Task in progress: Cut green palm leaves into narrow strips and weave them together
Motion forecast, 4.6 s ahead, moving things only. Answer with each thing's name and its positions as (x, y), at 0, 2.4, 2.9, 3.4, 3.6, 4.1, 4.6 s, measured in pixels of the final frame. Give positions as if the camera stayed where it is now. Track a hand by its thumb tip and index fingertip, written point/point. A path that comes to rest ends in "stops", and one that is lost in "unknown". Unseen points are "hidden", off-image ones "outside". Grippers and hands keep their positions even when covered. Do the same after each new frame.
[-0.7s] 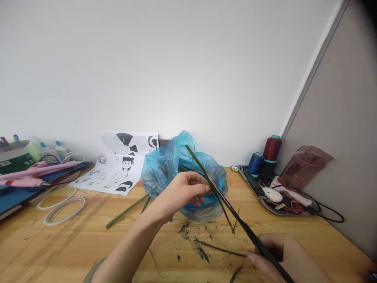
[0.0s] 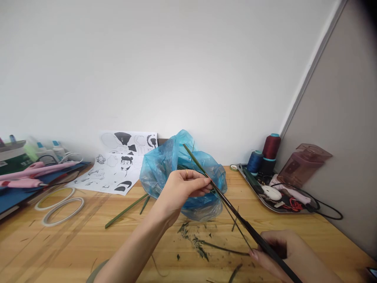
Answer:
black-handled scissors: (250, 230) hidden (259, 231) (262, 237) (265, 241) (261, 242) (255, 230)
long green palm leaf: (213, 186) (227, 204) (231, 205) (224, 197) (233, 207) (235, 225) (205, 172)
left hand: (212, 178)/(210, 182) (226, 200)/(226, 206) (217, 190)/(214, 179) (199, 177)/(201, 183) (199, 179)/(200, 186) (199, 187)/(202, 194) (190, 166)/(189, 170)

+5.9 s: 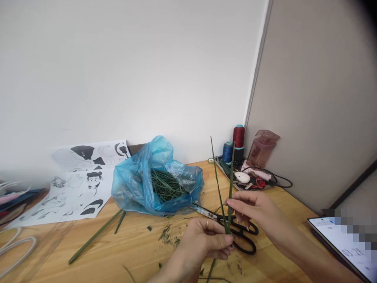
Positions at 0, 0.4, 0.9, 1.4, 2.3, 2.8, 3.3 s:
long green palm leaf: (227, 211) (217, 200) (207, 213) (218, 227) (201, 206) (191, 197) (174, 190)
left hand: (236, 237)/(231, 240) (212, 212)/(212, 216) (188, 207)/(185, 217) (218, 213)/(216, 219) (215, 211)/(213, 212) (208, 203)/(204, 204) (197, 193)/(197, 199)
right hand: (226, 199)/(232, 212) (247, 176)/(245, 181) (239, 208)/(232, 191) (218, 221)/(225, 242) (218, 218)/(218, 229) (219, 225)/(221, 233) (249, 238)/(245, 231)

